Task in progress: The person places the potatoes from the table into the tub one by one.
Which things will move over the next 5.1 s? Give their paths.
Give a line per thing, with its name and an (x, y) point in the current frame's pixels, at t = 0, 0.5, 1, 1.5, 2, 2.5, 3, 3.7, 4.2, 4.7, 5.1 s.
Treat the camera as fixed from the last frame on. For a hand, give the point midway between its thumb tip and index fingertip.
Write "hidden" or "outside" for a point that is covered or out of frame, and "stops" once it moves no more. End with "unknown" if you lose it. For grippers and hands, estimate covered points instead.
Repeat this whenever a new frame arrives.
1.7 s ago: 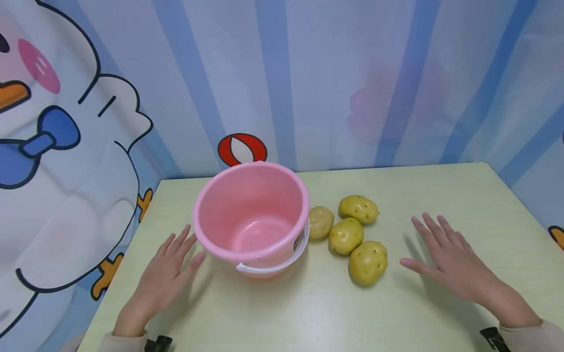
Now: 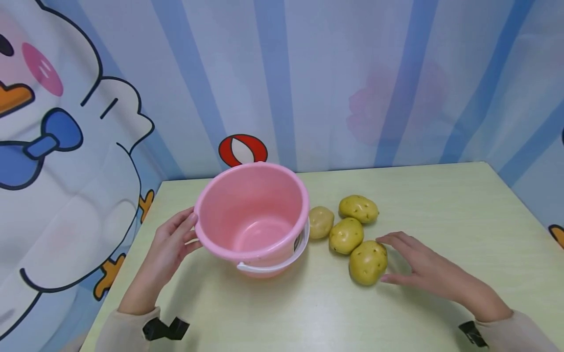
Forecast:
large yellow spotted potato: (368, 263) (368, 263) (368, 263) (368, 263) (367, 264) (367, 263) (368, 264) (370, 255) (372, 241) (368, 225) (358, 210)
right hand: (369, 252) (363, 254) (356, 256) (355, 258) (352, 260) (353, 261) (353, 261) (357, 253) (359, 241) (357, 226) (349, 212)

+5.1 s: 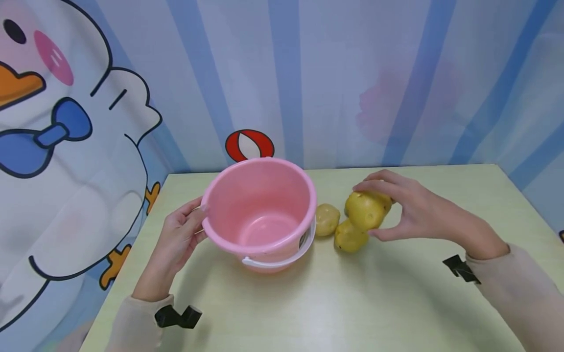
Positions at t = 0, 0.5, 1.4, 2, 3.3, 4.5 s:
large yellow spotted potato: (367, 208) (339, 188) (300, 192) (261, 226) stops
right hand: (356, 210) (330, 192) (291, 197) (291, 193) (307, 190) (337, 200)

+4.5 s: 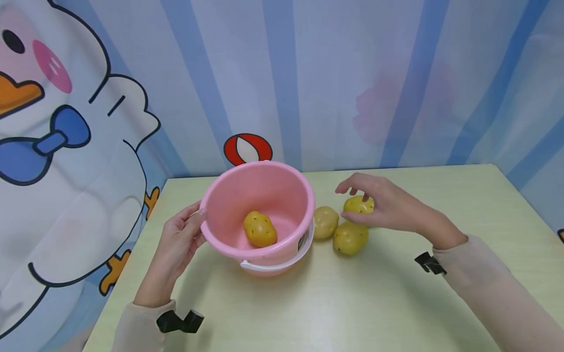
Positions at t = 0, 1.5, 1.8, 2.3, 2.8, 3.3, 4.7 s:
right hand: (335, 202) (342, 227) (341, 230) (340, 233) (340, 236) (340, 237) (342, 241)

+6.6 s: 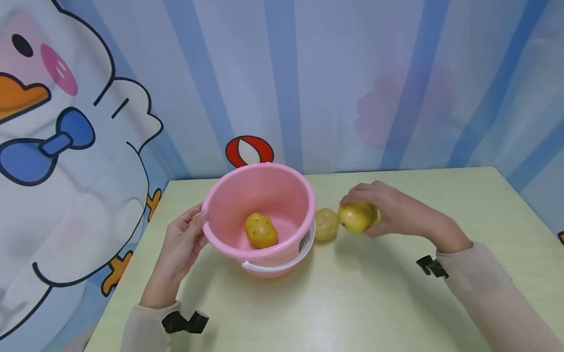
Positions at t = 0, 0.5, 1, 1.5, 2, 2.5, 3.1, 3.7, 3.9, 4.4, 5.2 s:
yellow spotted potato: (357, 215) (347, 200) (346, 191) (332, 182) (320, 182) (305, 187) (297, 192) (292, 190) (290, 190) (285, 186) (279, 229)
right hand: (347, 217) (338, 202) (337, 194) (324, 187) (312, 186) (298, 193) (289, 199) (286, 195) (283, 194) (280, 191) (288, 184)

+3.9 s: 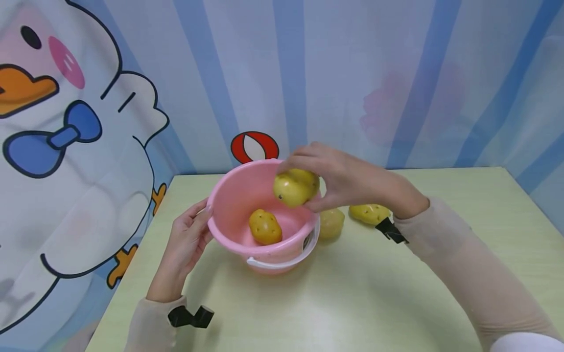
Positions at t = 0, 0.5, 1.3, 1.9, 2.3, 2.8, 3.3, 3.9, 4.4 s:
yellow spotted potato: (296, 187) (291, 183) (284, 226) stops
right hand: (289, 191) (286, 188) (294, 181) (302, 179) (313, 174) (321, 173) (325, 176) (324, 187) (321, 204)

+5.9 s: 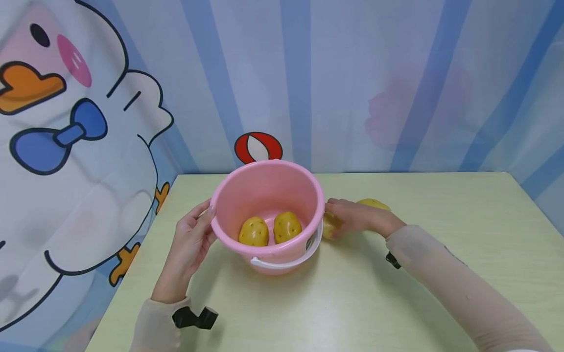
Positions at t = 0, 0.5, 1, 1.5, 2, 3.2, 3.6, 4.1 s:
pale tan potato: (332, 225) (332, 225) (331, 223) (333, 216) (336, 210) (345, 189) (348, 177) (343, 166)
right hand: (318, 221) (319, 223) (319, 221) (321, 212) (324, 210) (336, 191) (337, 180) (331, 170)

